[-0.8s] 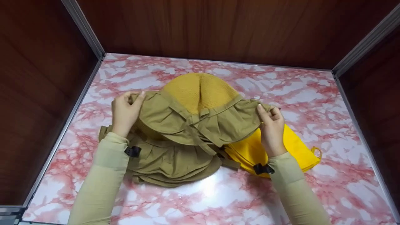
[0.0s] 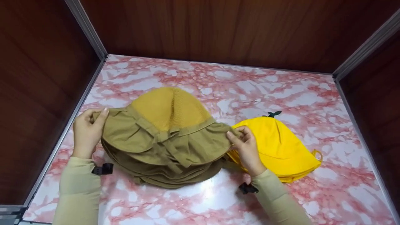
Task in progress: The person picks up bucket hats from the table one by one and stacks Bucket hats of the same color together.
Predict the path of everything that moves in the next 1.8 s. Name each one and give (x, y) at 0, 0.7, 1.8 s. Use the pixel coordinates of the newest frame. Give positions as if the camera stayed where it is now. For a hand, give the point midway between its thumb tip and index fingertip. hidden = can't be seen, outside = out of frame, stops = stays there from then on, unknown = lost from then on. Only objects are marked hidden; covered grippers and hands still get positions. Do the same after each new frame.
khaki bucket hat with mustard knit crown: (168, 128) (158, 135) (160, 136)
left hand: (112, 109) (107, 123) (174, 127)
right hand: (234, 130) (220, 138) (195, 143)

